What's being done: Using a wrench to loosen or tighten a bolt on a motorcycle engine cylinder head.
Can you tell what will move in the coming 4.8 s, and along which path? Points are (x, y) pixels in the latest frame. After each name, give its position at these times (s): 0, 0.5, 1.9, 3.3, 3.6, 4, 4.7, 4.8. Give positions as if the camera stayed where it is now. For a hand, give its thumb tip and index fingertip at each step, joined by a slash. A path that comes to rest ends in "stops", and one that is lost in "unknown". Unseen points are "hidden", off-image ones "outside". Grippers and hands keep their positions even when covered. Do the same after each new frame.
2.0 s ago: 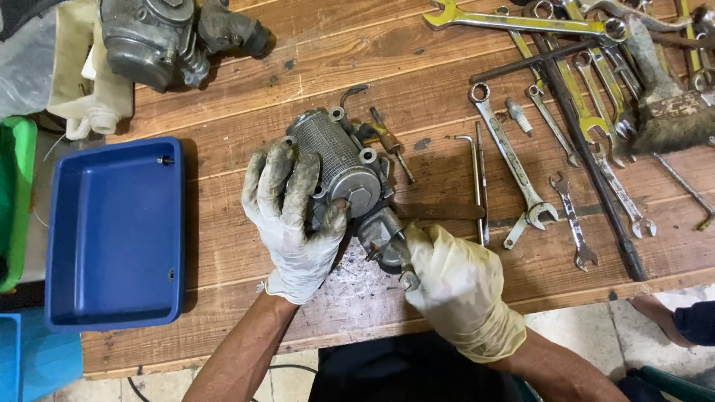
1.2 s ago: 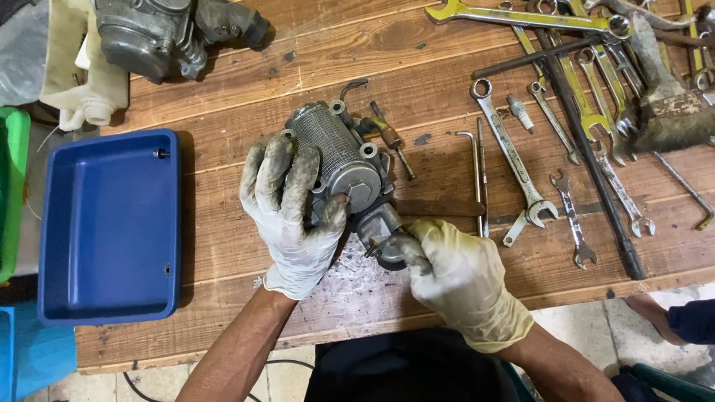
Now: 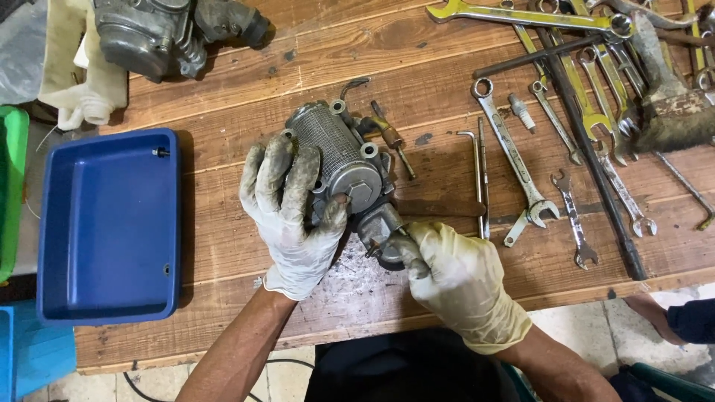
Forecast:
right hand: (414, 242)/(413, 235) (404, 241)/(414, 228) (415, 262)/(416, 231) (399, 241)/(417, 225) (415, 261)/(415, 228) (425, 252)/(420, 224) (402, 244)/(416, 226) (404, 239)/(417, 224)

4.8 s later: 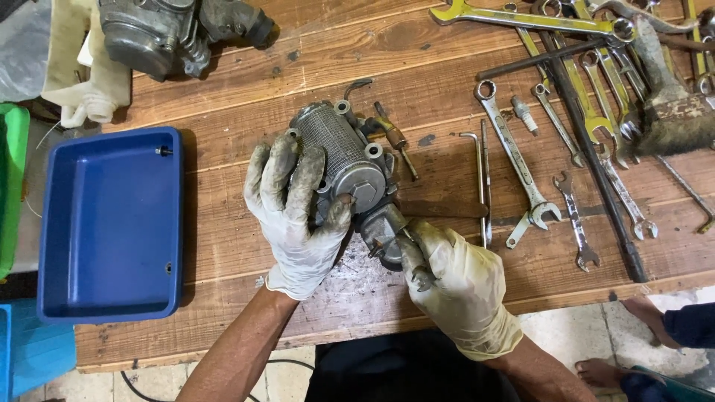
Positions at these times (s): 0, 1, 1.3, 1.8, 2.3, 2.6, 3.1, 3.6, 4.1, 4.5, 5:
grey motorcycle cylinder head: (342, 168) (341, 168) (341, 169) (341, 170) (339, 171) (327, 164) (304, 150) stops
small silver open-end wrench: (423, 278) (440, 283) (445, 299) (495, 217) (477, 210) (459, 212) (416, 256) (364, 307) (341, 274) (334, 272) (309, 266)
long thin metal bolt: (408, 234) (414, 241) (417, 250) (462, 185) (442, 166) stops
left hand: (344, 196)/(318, 157) (344, 196)/(318, 157) (345, 194)/(318, 158) (348, 201)/(299, 153) (331, 203)/(270, 153) (313, 188)/(255, 138) (279, 158)/(232, 117) (284, 156)/(236, 117) (285, 157)/(236, 116) (283, 160)/(236, 116) (288, 163)/(242, 122)
right hand: (406, 240)/(420, 225) (419, 257)/(443, 241) (426, 269)/(435, 251) (475, 191)/(469, 204) (456, 203)/(469, 161) (457, 222)/(451, 194) (433, 248)/(417, 216) (369, 301)/(341, 285) (341, 279)/(318, 268) (335, 280)/(310, 266) (320, 265)/(299, 251)

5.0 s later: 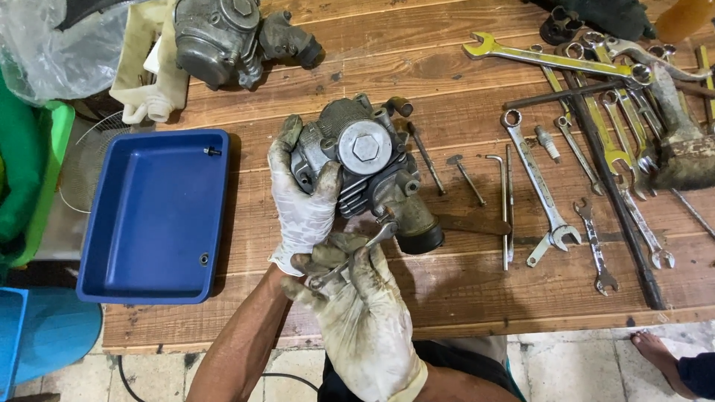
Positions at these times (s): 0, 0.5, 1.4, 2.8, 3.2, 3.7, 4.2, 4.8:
grey motorcycle cylinder head: (353, 157) (355, 160) (358, 161) (360, 158) (361, 159) (366, 166) stops
small silver open-end wrench: (352, 258) (361, 257) (382, 255) (409, 256) (401, 251) (405, 258) (415, 271) (413, 273)
left hand: (335, 166)/(295, 128) (338, 167)/(296, 128) (348, 183)/(300, 138) (357, 189)/(305, 129) (359, 192)/(305, 130) (365, 203)/(312, 138) (369, 209)/(318, 141) (363, 205)/(311, 139)
right hand: (361, 258)/(344, 244) (360, 256)/(348, 238) (372, 257)/(365, 239) (395, 260)/(372, 249) (392, 258)/(369, 244) (396, 269)/(374, 263) (405, 279)/(386, 267) (410, 279)/(384, 275)

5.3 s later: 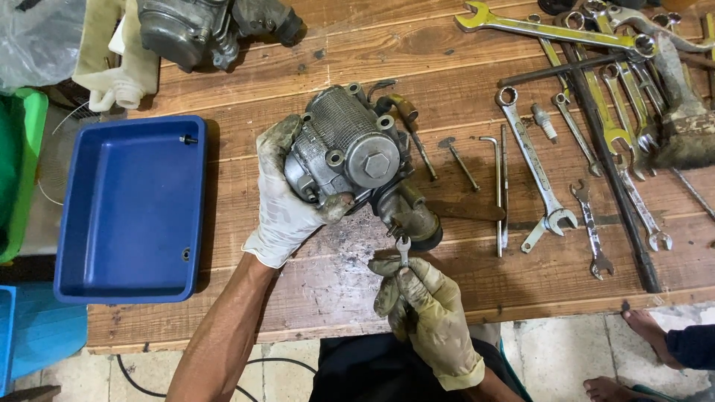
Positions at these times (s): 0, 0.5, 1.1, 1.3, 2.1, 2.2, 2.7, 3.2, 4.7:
grey motorcycle cylinder head: (351, 154) (353, 155) (359, 159) stops
small silver open-end wrench: (404, 266) (407, 261) (423, 261) (424, 262) (423, 273) (424, 273) (425, 275) (414, 281) (401, 289)
left hand: (352, 199)/(293, 127) (352, 198)/(292, 128) (359, 204)/(302, 128) (362, 210)/(306, 129) stops
right hand: (404, 271)/(378, 266) (406, 267)/(378, 267) (414, 272)/(404, 253) (416, 274)/(406, 253) (411, 278)/(396, 256) (413, 278)/(399, 258) (412, 280)/(400, 267) (417, 297)/(401, 266) (403, 275)/(386, 270)

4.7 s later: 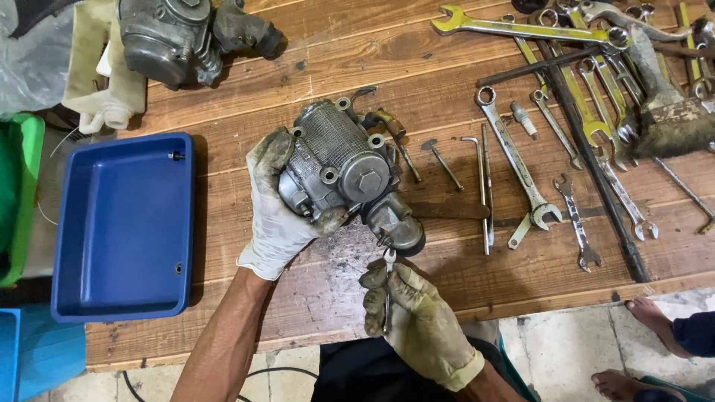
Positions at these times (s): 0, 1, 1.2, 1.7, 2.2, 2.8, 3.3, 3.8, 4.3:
grey motorcycle cylinder head: (342, 168) (334, 162) (334, 164) (329, 161) (329, 160) (325, 157) stops
small silver open-end wrench: (388, 291) (383, 260) (388, 259) (390, 258) (395, 257) (388, 255) (388, 256) (388, 260) (390, 262)
left hand: (346, 213)/(285, 143) (329, 198)/(269, 136) (331, 200)/(269, 138) (327, 198)/(269, 136) (330, 198)/(268, 135) (321, 191)/(263, 129) stops
right hand: (389, 278)/(373, 274) (388, 264)/(371, 251) (388, 264)/(363, 261) (386, 263)/(371, 260) (391, 268)/(381, 271) (385, 257)/(365, 257) (385, 264)/(365, 255) (385, 269)/(365, 260) (388, 269)/(371, 265)

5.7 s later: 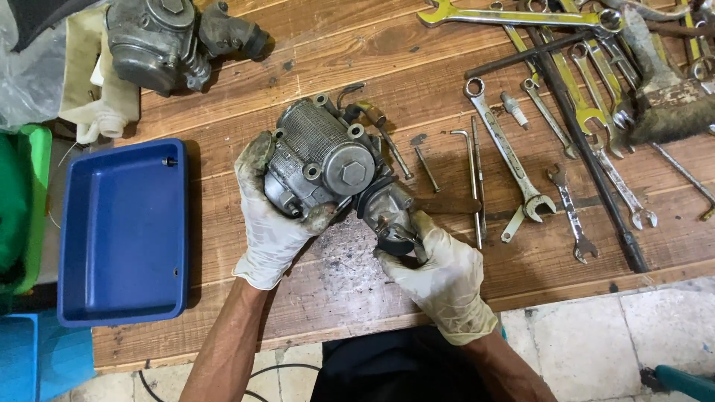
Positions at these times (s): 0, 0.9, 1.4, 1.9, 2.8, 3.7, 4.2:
small silver open-end wrench: (418, 246) (455, 261) (423, 258) (425, 250) (420, 248) (407, 245) (406, 248)
left hand: (342, 209)/(263, 142) (394, 200)/(411, 172) (372, 206)/(396, 173) (369, 208)/(397, 177) (369, 209)/(398, 177) (369, 203)/(399, 175) (371, 202)/(399, 177)
right hand: (384, 245)/(408, 220) (439, 254)/(437, 229) (420, 261)/(417, 245) (412, 255)/(407, 227) (402, 252)/(400, 242) (409, 265)/(424, 252) (416, 280)/(419, 255)

